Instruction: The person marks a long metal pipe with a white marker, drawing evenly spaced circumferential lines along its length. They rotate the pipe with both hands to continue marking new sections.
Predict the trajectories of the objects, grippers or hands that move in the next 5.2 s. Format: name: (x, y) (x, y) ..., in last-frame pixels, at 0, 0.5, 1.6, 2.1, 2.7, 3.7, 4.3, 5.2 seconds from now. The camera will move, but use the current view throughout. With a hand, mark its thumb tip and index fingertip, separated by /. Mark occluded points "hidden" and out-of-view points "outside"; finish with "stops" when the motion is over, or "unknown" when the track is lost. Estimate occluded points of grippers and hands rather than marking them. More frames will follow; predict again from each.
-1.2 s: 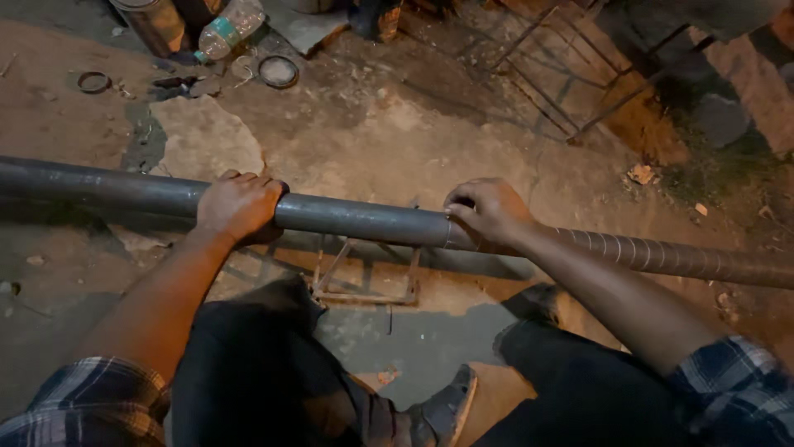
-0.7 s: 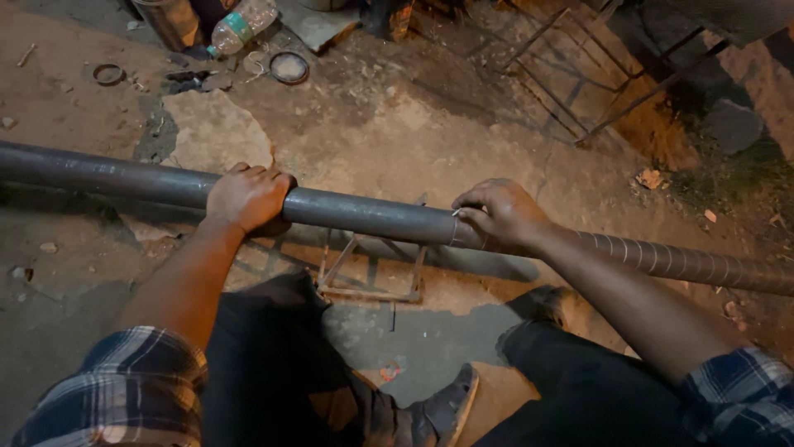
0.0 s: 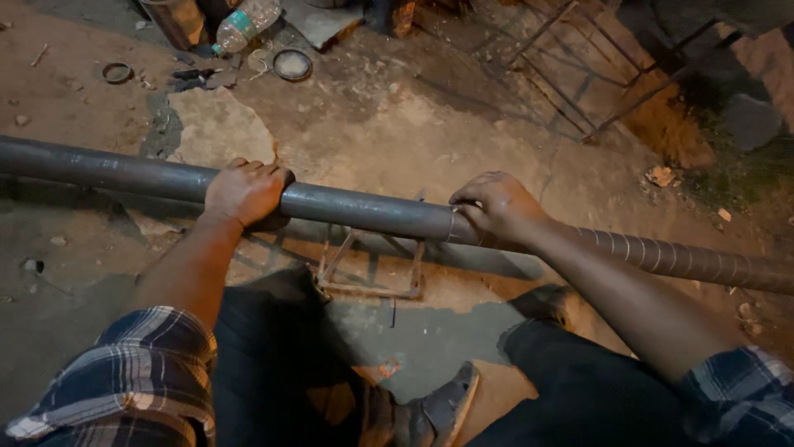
left hand: (296, 192)/(295, 167) (296, 186)/(295, 168) (293, 186)/(291, 175) (295, 183)/(292, 174) (292, 188)/(292, 181) (290, 195)/(294, 182) (296, 216)/(297, 195) (297, 203)/(304, 187)
right hand: (454, 207)/(449, 200) (451, 204)/(443, 196) (447, 206)/(444, 196) stops

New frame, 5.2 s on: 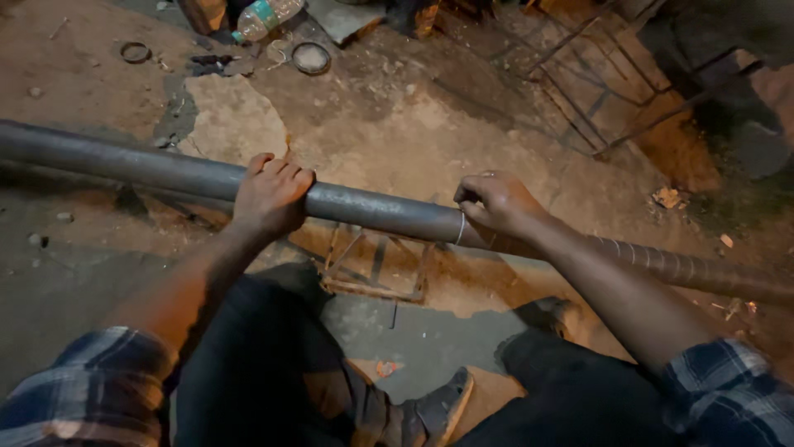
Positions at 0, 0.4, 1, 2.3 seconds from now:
left hand: (306, 191)/(314, 176) (299, 227)/(305, 197) (303, 218)/(310, 178) (305, 193)/(312, 170)

